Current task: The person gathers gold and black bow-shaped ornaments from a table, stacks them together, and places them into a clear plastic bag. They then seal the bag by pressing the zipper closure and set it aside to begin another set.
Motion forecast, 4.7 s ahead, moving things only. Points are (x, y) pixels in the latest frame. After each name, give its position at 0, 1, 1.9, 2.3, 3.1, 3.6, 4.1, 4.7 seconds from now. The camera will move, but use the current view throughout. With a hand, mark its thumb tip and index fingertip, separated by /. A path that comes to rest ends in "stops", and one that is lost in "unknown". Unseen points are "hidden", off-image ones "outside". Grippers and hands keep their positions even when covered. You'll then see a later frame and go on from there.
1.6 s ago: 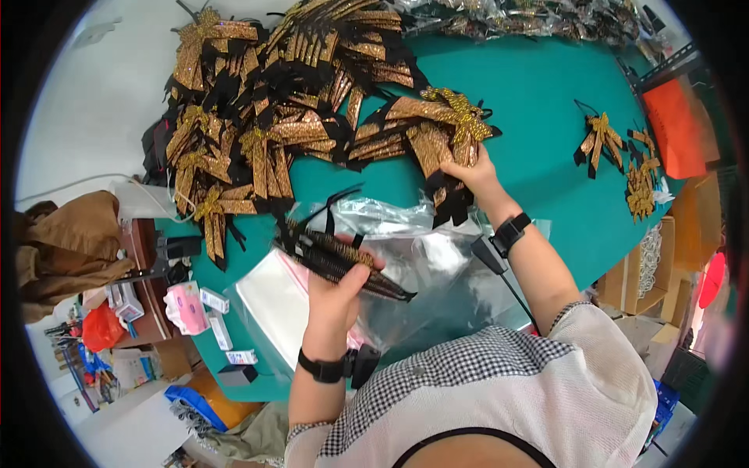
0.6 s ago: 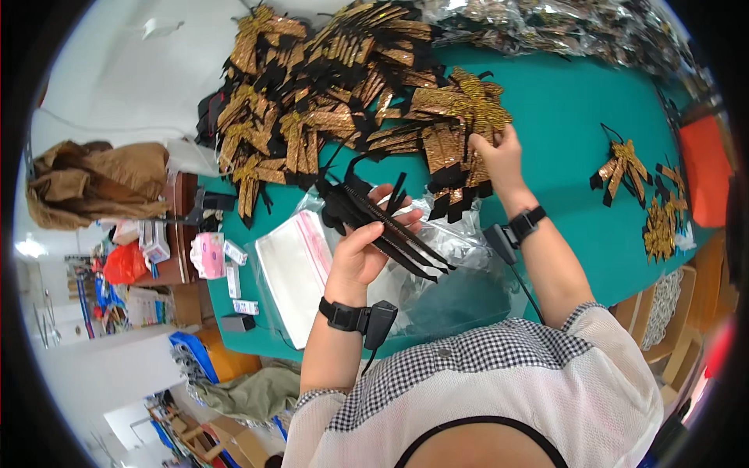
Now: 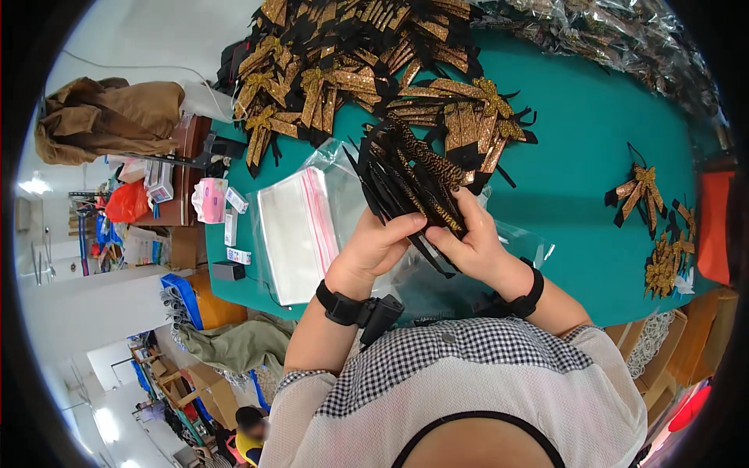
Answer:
stack of gold and black bow ornaments: (406, 181) (388, 153) (435, 124) (433, 129) (426, 127) (403, 147) (390, 157) (394, 144)
left hand: (422, 221)/(423, 182) (412, 182)/(415, 151) (451, 139)/(451, 126) (447, 145)/(447, 127) (442, 151)/(442, 128) (431, 167)/(430, 149) (403, 168)/(402, 144) (390, 164)/(394, 141)
right hand: (430, 231)/(439, 184) (420, 197)/(418, 153) (495, 148)/(513, 144) (487, 133)/(514, 133) (493, 131)/(511, 127) (452, 132)/(477, 128) (451, 128)/(474, 125) (430, 165)/(441, 148)

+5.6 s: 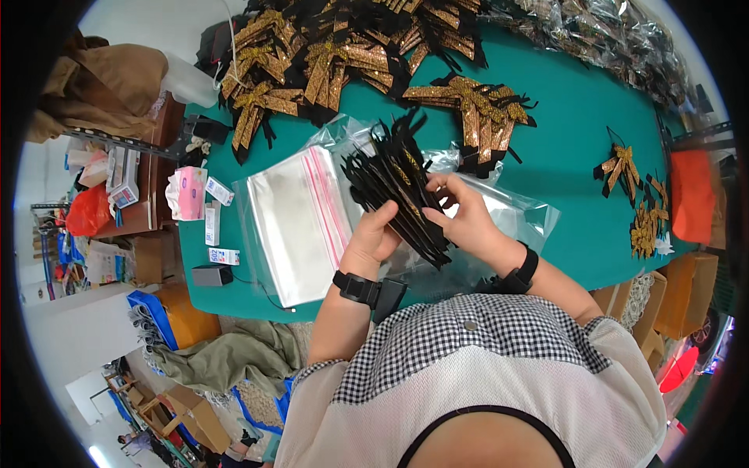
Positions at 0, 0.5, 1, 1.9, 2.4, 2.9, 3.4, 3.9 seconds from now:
stack of gold and black bow ornaments: (396, 187) (396, 206) (405, 202) (397, 206) (404, 203) (402, 203) (401, 204) (357, 233)
left hand: (394, 202)/(406, 182) (389, 210)/(405, 194) (409, 211)/(417, 192) (402, 217)/(412, 196) (404, 220)/(412, 201) (399, 221)/(404, 200) (402, 230)/(401, 202) (379, 236)/(373, 210)
right hand: (424, 212)/(432, 188) (429, 213)/(425, 187) (444, 207)/(439, 180) (471, 177)/(454, 174) (437, 209)/(428, 194) (423, 230)/(418, 193) (448, 230)/(436, 210) (477, 232)/(461, 214)

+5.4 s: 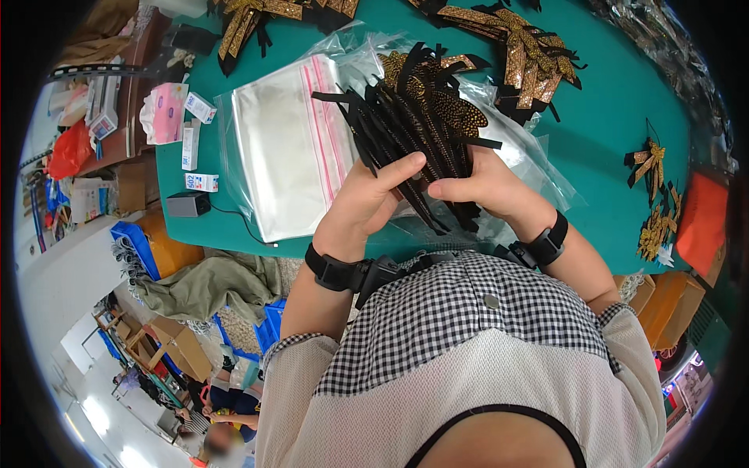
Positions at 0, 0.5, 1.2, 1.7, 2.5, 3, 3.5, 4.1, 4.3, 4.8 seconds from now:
stack of gold and black bow ornaments: (410, 135) (411, 138) (313, 152) (344, 148) (423, 130) (424, 138) (426, 138) (437, 128) (448, 130) (442, 126)
gold and black bow ornament: (398, 68) (398, 68) (398, 68) (426, 64) hidden hidden hidden hidden hidden hidden
left hand: (422, 156)/(421, 130) (411, 165)/(418, 137) (310, 183)/(345, 140) (343, 178)/(376, 137) (415, 139)/(451, 118) (432, 159)/(436, 133) (440, 168)/(442, 138) (445, 156)/(446, 135) stops
right hand: (434, 192)/(422, 146) (430, 206)/(415, 164) (421, 101)/(427, 89) (475, 90)/(481, 66) (462, 172)/(460, 135) (475, 160)/(460, 132) (467, 166)/(460, 135) (465, 186)/(455, 133) (473, 182)/(460, 137) (464, 196)/(460, 128)

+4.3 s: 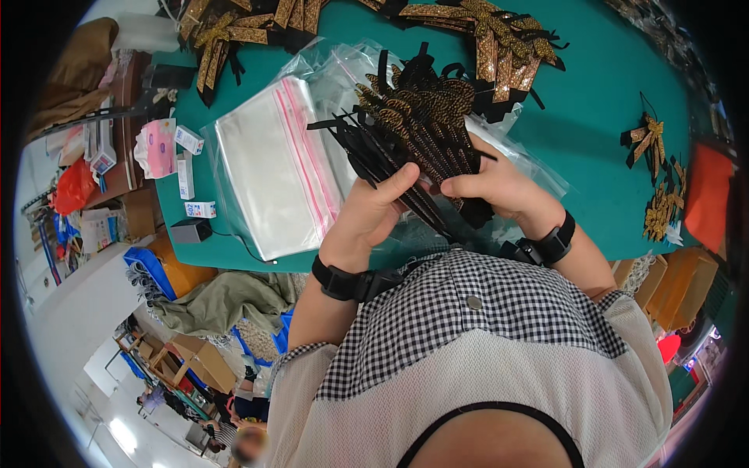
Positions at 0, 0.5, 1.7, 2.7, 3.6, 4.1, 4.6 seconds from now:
stack of gold and black bow ornaments: (415, 138) (409, 135) (368, 134) (397, 142) (474, 183) (530, 231) (573, 283)
left hand: (411, 165)/(417, 145) (413, 162)/(421, 141) (358, 175)/(398, 133) (387, 169)/(406, 142) (499, 214)/(499, 192) (497, 298)/(514, 250) (536, 333)/(561, 288)
right hand: (445, 189)/(432, 142) (436, 205)/(431, 133) (490, 61)/(508, 60) (443, 161)/(429, 137) (435, 278)/(525, 204) (466, 287)/(539, 247) (536, 317)/(542, 283)

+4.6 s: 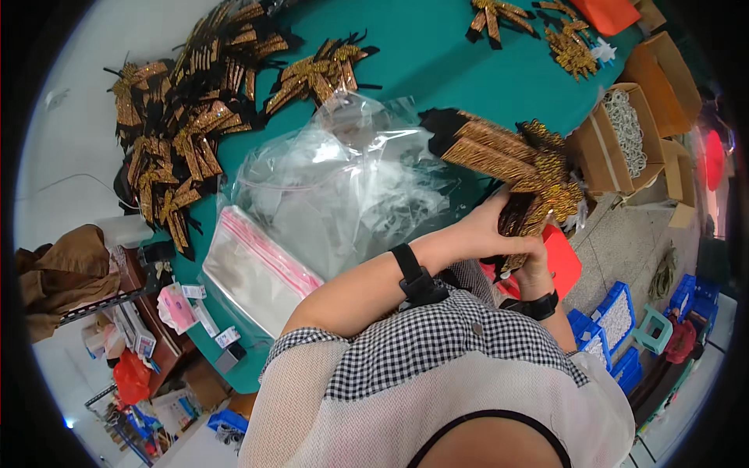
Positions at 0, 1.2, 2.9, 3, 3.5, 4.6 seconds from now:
stack of gold and black bow ornaments: (527, 175) (530, 150) (552, 189) (551, 199) (542, 196) (537, 71)
clear plastic zipper bag: (334, 187) (336, 184) (348, 178) (351, 173) (373, 173) (120, 206)
left hand: (529, 245)/(523, 191) (397, 216)/(396, 206) (402, 202)/(396, 197) (396, 202)/(391, 198) (354, 169)/(364, 172) (261, 178)/(257, 162)
right hand: (524, 234)/(512, 205) (569, 217)/(519, 173) (576, 258)/(534, 217) (577, 269)/(524, 232) (572, 265)/(534, 226) (600, 204)/(542, 153)

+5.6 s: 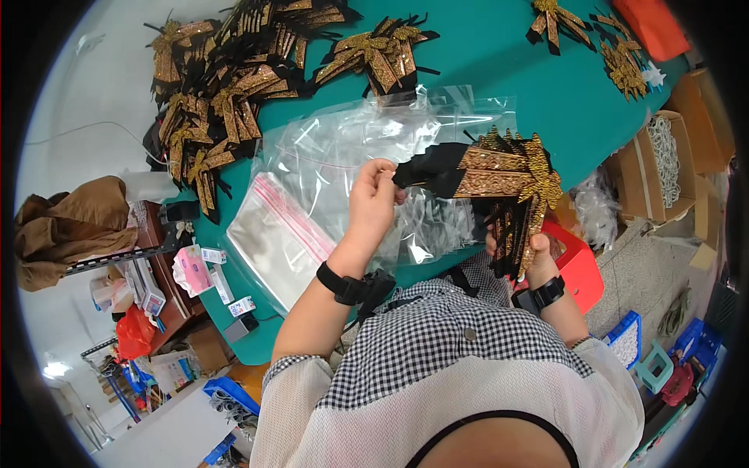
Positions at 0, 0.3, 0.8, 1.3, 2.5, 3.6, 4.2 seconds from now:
stack of gold and black bow ornaments: (509, 187) (486, 186) (452, 181) (431, 193) (426, 153) (382, 169) (378, 197)
clear plastic zipper bag: (351, 175) (347, 169) (330, 177) (323, 191) (328, 175) (310, 194) (320, 208)
left hand: (391, 171)/(393, 167) (377, 154)/(383, 150) (417, 207)/(398, 192) (355, 154)/(353, 144) (384, 214)/(375, 218) (429, 189)/(419, 173) (329, 133)/(327, 132)
right hand: (534, 239)/(495, 218) (501, 236)/(483, 213) (465, 235)/(453, 206) (451, 254)/(438, 206) (438, 205)/(430, 185) (401, 231)/(401, 187) (403, 254)/(403, 194)

